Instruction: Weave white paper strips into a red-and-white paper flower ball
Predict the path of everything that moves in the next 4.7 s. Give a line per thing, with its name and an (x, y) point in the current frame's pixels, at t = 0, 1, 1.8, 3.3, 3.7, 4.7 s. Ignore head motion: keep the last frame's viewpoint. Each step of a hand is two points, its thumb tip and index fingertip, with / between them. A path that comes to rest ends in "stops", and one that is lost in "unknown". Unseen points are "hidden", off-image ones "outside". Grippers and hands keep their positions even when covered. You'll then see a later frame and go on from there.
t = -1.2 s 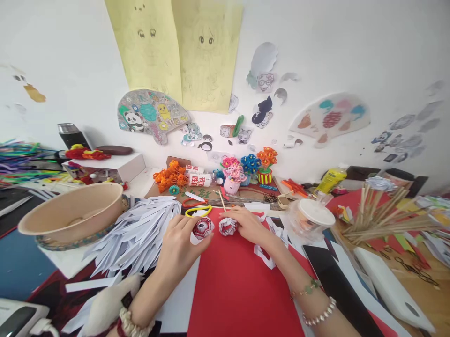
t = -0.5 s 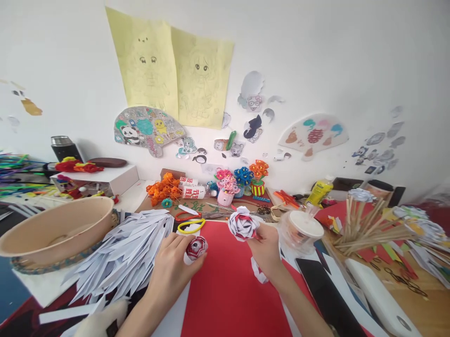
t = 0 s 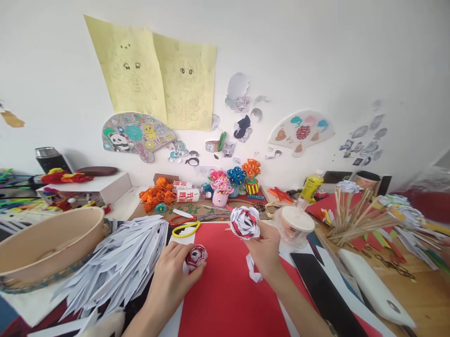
red-and-white paper flower ball: (196, 256) (197, 253) (217, 263) (213, 253) (210, 253) (216, 253)
white-and-red paper flower on a wooden stick: (245, 223) (227, 242) (253, 235) stops
left hand: (201, 259)/(197, 250) (200, 255)/(200, 248) (218, 274)/(214, 246) (206, 263)/(209, 260) (203, 260)/(206, 265) (211, 273)/(216, 269)
right hand: (240, 228)/(238, 235) (236, 239)/(224, 237) (216, 231)/(205, 256) (215, 237)/(204, 259) (209, 256)/(213, 249) (221, 269)/(218, 278)

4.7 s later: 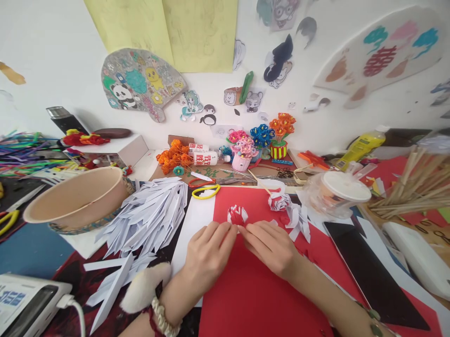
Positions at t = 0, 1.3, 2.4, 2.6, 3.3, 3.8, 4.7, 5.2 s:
red-and-white paper flower ball: (237, 216) (245, 225) (247, 220) (247, 220) (251, 240) (251, 225) (245, 220) (248, 234)
left hand: (232, 235)/(238, 231) (242, 246)/(242, 251) (242, 230)/(245, 233) (243, 231)/(247, 236) (248, 233)/(246, 239) (245, 228)/(245, 233) (243, 221)/(245, 228) (247, 223)/(243, 233)
right hand: (243, 231)/(240, 239) (256, 242)/(252, 249) (253, 232)/(250, 234) (257, 228)/(253, 236) (251, 230)/(257, 241) (255, 226)/(256, 234) (251, 226)/(252, 215) (239, 246)/(235, 221)

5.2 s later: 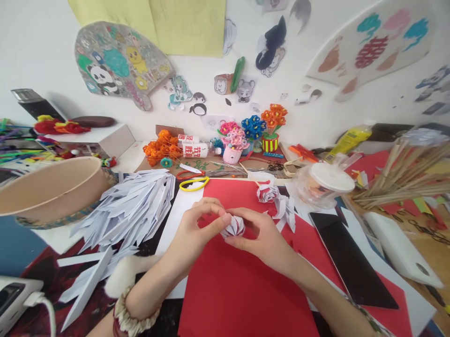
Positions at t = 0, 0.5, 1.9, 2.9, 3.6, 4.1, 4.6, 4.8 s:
red-and-white paper flower ball: (233, 226) (232, 229) (229, 230) (235, 224) (241, 217) (237, 228) stops
left hand: (231, 215)/(228, 224) (228, 217)/(224, 225) (233, 216)/(229, 227) (230, 219)/(225, 228) (236, 232)/(238, 236) (235, 236)/(240, 219) (233, 240)/(243, 225) (238, 237)/(242, 221)
right hand: (224, 238)/(221, 213) (224, 243)/(220, 221) (225, 232)/(229, 217) (230, 224)/(224, 223) (239, 217)/(229, 215) (241, 244)/(227, 206) (225, 241)/(219, 215) (237, 225)/(223, 207)

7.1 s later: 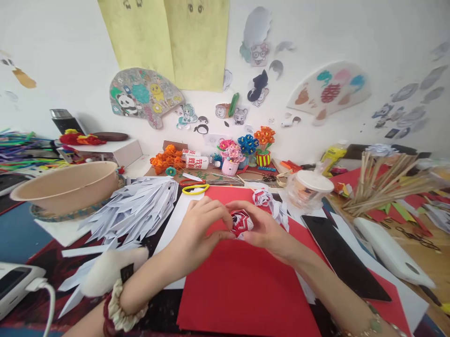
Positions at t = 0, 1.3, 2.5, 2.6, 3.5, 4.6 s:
red-and-white paper flower ball: (240, 224) (238, 230) (238, 230) (238, 230) (237, 226) (231, 225)
left hand: (232, 229)/(230, 233) (229, 236)/(226, 243) (226, 232)/(224, 236) (225, 231)/(224, 235) (229, 231)/(226, 235) (239, 240)/(228, 215)
right hand: (240, 235)/(228, 208) (233, 244)/(228, 213) (234, 248)/(227, 215) (235, 248)/(227, 214) (234, 247)/(228, 203) (233, 242)/(230, 206)

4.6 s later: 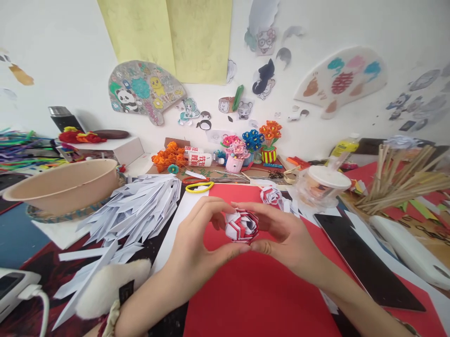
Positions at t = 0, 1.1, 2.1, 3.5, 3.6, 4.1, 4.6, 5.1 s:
red-and-white paper flower ball: (241, 227) (243, 221) (247, 222) (245, 234) (245, 234) (247, 228) (246, 235) (244, 227)
left hand: (251, 244)/(238, 215) (246, 236)/(237, 206) (239, 234)/(240, 222) (241, 237)/(235, 244) (241, 237)/(237, 243) (234, 230)/(234, 236) (233, 232)/(236, 240) (232, 228)/(233, 237)
right hand: (245, 246)/(240, 205) (245, 241)/(240, 194) (245, 239)/(241, 201) (242, 249)/(229, 212) (241, 250)/(228, 212) (240, 253)/(236, 204) (238, 248)/(224, 217) (254, 228)/(251, 204)

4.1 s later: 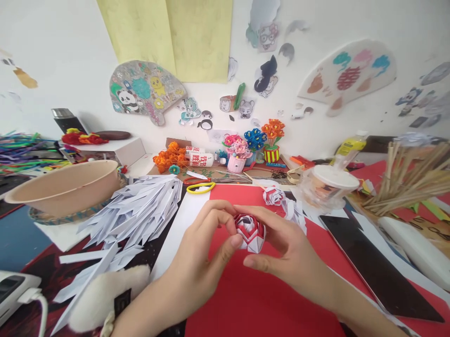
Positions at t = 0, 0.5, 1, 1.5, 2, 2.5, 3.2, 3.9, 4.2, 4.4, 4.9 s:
left hand: (236, 233)/(236, 240) (235, 236)/(238, 244) (234, 231)/(235, 241) (237, 228)/(235, 240) (257, 247)/(249, 222) (256, 253)/(255, 224) (256, 246)/(256, 224) (266, 250)/(254, 220) (254, 245)/(242, 216) (241, 234)/(236, 229) (240, 234)/(237, 243)
right hand: (242, 258)/(238, 207) (240, 252)/(226, 220) (257, 231)/(254, 206) (254, 233)/(259, 239) (253, 231)/(262, 244) (254, 227)/(255, 240) (258, 227)/(255, 238) (252, 228)/(247, 207) (253, 225)/(238, 210) (252, 227)/(239, 215) (252, 228)/(239, 218)

